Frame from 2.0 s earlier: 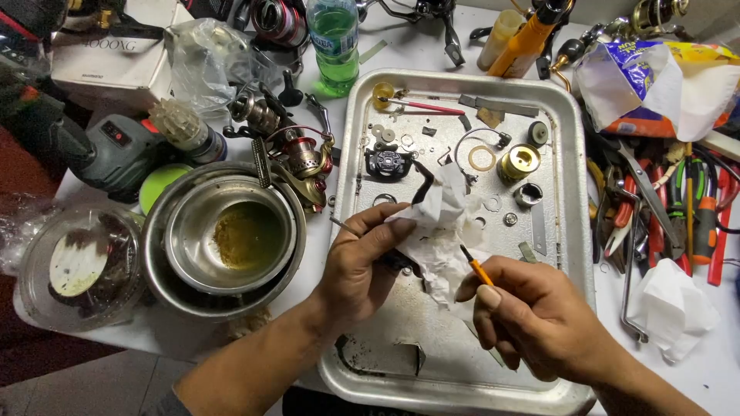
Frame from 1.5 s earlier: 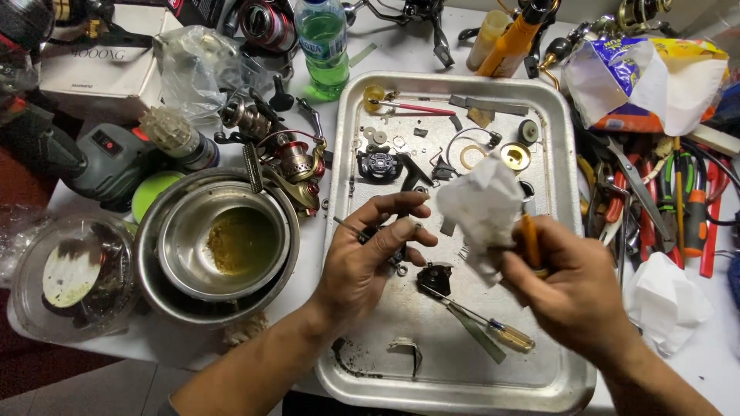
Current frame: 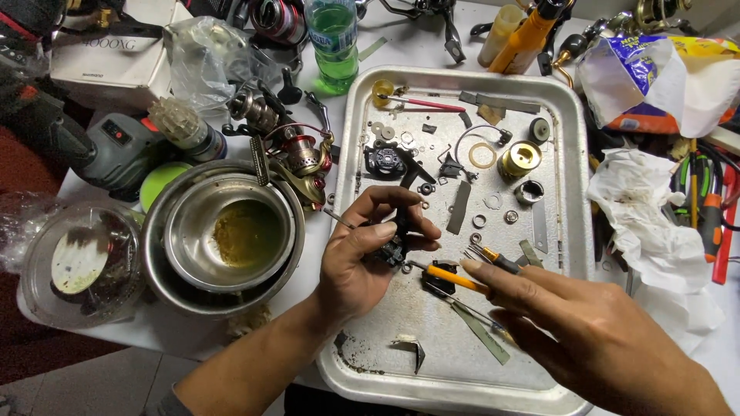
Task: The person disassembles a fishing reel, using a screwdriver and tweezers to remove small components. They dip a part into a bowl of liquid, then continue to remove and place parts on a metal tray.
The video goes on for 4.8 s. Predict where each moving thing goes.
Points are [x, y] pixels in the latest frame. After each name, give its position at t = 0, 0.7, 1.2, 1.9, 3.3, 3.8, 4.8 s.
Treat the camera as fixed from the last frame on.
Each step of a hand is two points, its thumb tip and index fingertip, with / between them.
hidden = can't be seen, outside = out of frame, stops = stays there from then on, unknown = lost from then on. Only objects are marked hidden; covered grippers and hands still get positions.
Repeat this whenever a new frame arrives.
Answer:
orange and yellow screwdriver: [480, 287] [477, 291] [463, 286] [441, 277] [468, 280] [477, 276] [487, 278]
thin metal reel shaft: [336, 217] [339, 225] [361, 246] hidden [339, 207] [341, 206] [346, 206]
left hand: [389, 230]/[417, 201] [392, 241]/[418, 209] [406, 252]/[429, 219] [403, 248]/[431, 223] [383, 225]/[409, 198] [383, 221]/[408, 195] [386, 222]/[413, 199]
right hand: [505, 328]/[473, 268] [487, 323]/[465, 284] [485, 318]/[468, 278] [461, 302]/[444, 272] [487, 305]/[481, 261] [485, 296]/[495, 258] [494, 295]/[515, 240]

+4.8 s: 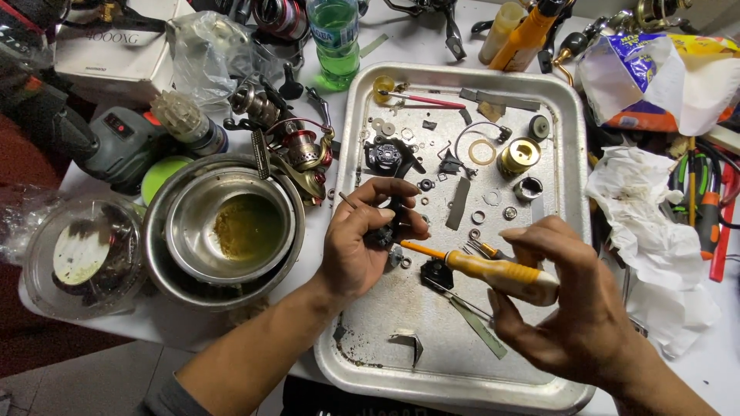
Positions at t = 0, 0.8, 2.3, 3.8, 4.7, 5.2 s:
orange and yellow screwdriver: [486, 270] [477, 263] [486, 273] [491, 277] [490, 273] [616, 285]
thin metal reel shaft: [347, 200] [329, 190] [337, 184] [346, 189] [338, 185] [348, 204]
left hand: [387, 215]/[413, 193] [374, 206]/[401, 181] [375, 199]/[406, 184] [320, 179]/[415, 190] [351, 171]/[414, 190] [377, 194]/[427, 194]
right hand: [492, 288]/[513, 233] [492, 293]/[493, 233] [495, 292]/[516, 241] [495, 324]/[528, 237] [516, 295]/[513, 272] [574, 294]/[568, 264]

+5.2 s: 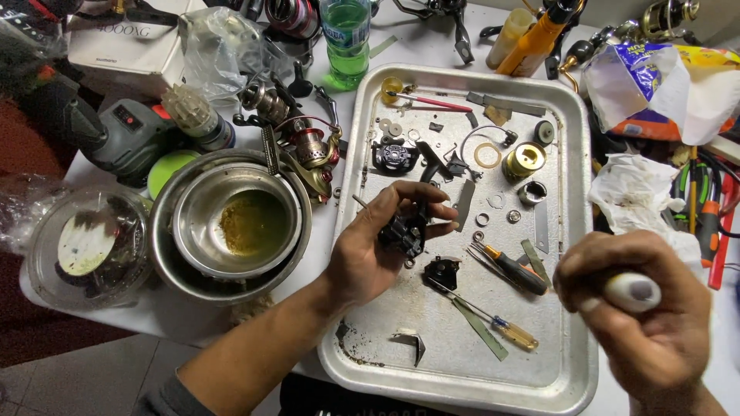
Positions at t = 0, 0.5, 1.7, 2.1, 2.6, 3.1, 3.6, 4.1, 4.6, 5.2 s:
black fishing reel body: [405, 229] [387, 223] [336, 201] [303, 196] [318, 202] [362, 212] [365, 213] [412, 262] [424, 299] [426, 298]
orange and yellow screwdriver: [624, 289] [542, 289] [498, 289] [440, 248] [499, 260] [591, 280] [592, 280] [581, 238] [492, 240] [547, 199]
thin metal reel shaft: [361, 202] [339, 201] [272, 178] [235, 181] [250, 185] [299, 188] [306, 185] hidden hidden [470, 231]
left hand: [390, 193]/[439, 194] [367, 183]/[414, 191] [298, 157]/[358, 159] [261, 154]/[322, 148] [276, 163]/[339, 158] [327, 172]/[380, 172] [342, 174]/[390, 175] [388, 197]/[460, 230] [430, 227]/[479, 292] [442, 232]/[460, 301]
right hand: [582, 296]/[577, 266] [462, 279]/[464, 260] [434, 285]/[430, 283] [361, 271]/[374, 279] [402, 277]/[396, 271] [588, 299]/[581, 287] [588, 294]/[576, 276] [518, 225]/[531, 191] [448, 249]/[456, 260] [503, 188]/[509, 202]

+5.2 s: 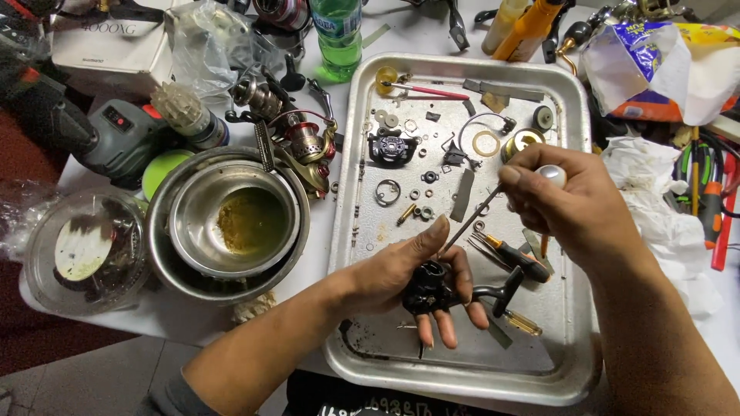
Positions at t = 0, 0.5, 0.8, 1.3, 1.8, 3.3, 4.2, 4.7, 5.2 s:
black fishing reel body: [429, 289] [384, 214] [380, 213] [390, 222] [405, 224] [399, 217] [411, 227] [402, 222] [396, 226]
orange and yellow screwdriver: [549, 185] [603, 162] [523, 191] [569, 257] [511, 265] hidden [597, 272] [523, 258] [615, 265]
thin metal reel shaft: [472, 220] [511, 184] [458, 209] [465, 248] hidden [452, 251] stops
metal tweezers: [487, 253] [487, 253] [487, 253] [487, 253] hidden [505, 234] [434, 248] [491, 234] [467, 235]
small metal slider block: hidden hidden hidden hidden hidden hidden hidden [476, 229] [443, 236]
left hand: [443, 222]/[463, 291] [359, 152]/[407, 184] [349, 151]/[403, 182] [357, 159]/[413, 191] [387, 184]/[427, 187] [377, 171]/[421, 179] [399, 182]/[440, 193] [390, 179]/[422, 183] [381, 174]/[423, 192]
right hand: [504, 174]/[511, 189] [548, 153]/[557, 171] [484, 190]/[489, 200] [489, 258]/[498, 255] [466, 258]/[469, 243] [520, 257]/[543, 247] [452, 268]/[441, 247] [483, 242]/[482, 231] [484, 252]/[475, 236]

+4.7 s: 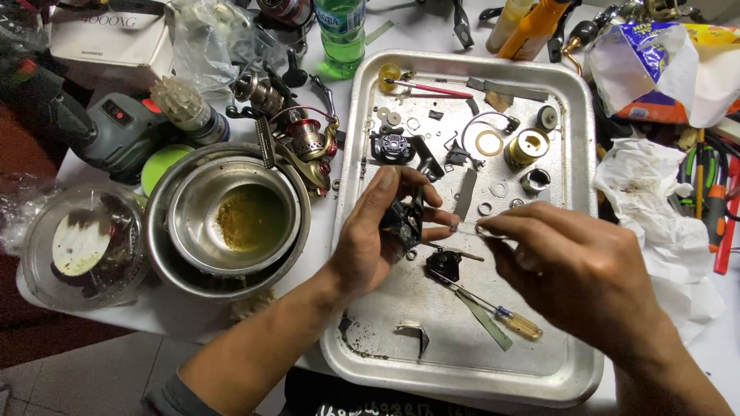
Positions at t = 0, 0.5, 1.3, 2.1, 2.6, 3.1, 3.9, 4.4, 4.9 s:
black fishing reel body: [404, 221] [398, 225] [397, 227] [402, 226] [388, 219] [388, 219] [389, 219] [391, 208] [379, 211]
orange and yellow screwdriver: [526, 259] [618, 266] [670, 300] [618, 245] [517, 249] [506, 242] [481, 264] [476, 259] [502, 247]
metal tweezers: [495, 233] [469, 235] [492, 284] [500, 289] stops
small metal slider block: [480, 229] [444, 236] stops
left hand: [392, 177]/[424, 182] [383, 172]/[425, 191] [379, 172]/[424, 188] [387, 176]/[427, 192] [383, 180]/[404, 173] [383, 183]/[404, 176] [396, 192]/[406, 177] [397, 193]/[407, 173] [372, 183]/[386, 165]
right hand: [485, 242]/[485, 230] [485, 252]/[476, 235] [512, 286]/[518, 275] [677, 207]/[626, 224] [548, 243]/[536, 234] [526, 237]/[524, 229] [492, 275]/[483, 251] [469, 283]/[465, 248] [502, 268]/[503, 235]

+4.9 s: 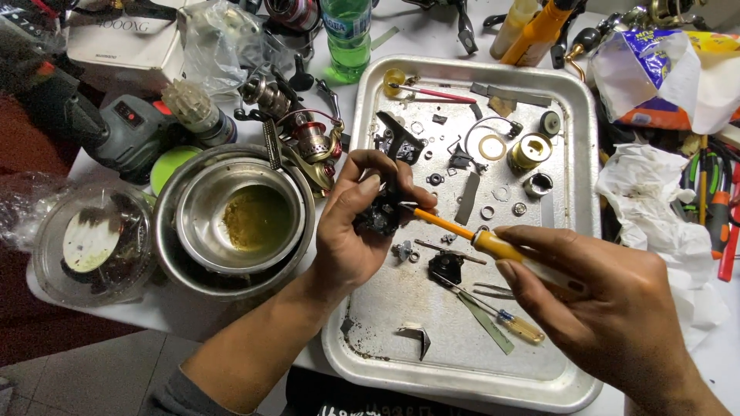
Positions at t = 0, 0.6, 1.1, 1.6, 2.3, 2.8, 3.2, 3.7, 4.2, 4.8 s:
black fishing reel body: [382, 213] [389, 220] [391, 206] [393, 207] [393, 220] stops
orange and yellow screwdriver: [503, 250] [485, 255] [483, 253] [480, 253] [490, 265] [495, 259] [498, 255] [492, 246] [500, 250] [497, 238]
left hand: [375, 185]/[389, 168] [389, 197]/[403, 177] [404, 211]/[412, 186] [400, 204]/[408, 181] [397, 195]/[411, 178] [402, 198]/[419, 181] [401, 196]/[417, 179] [400, 193]/[416, 178] stops
right hand: [502, 271]/[504, 238] [488, 279]/[485, 247] [489, 280]/[474, 237] [493, 273]/[457, 247] [481, 291]/[500, 253] [487, 290]/[515, 243] [483, 290]/[519, 231] [513, 258]/[509, 221] [500, 270]/[523, 220] [518, 244]/[518, 205]

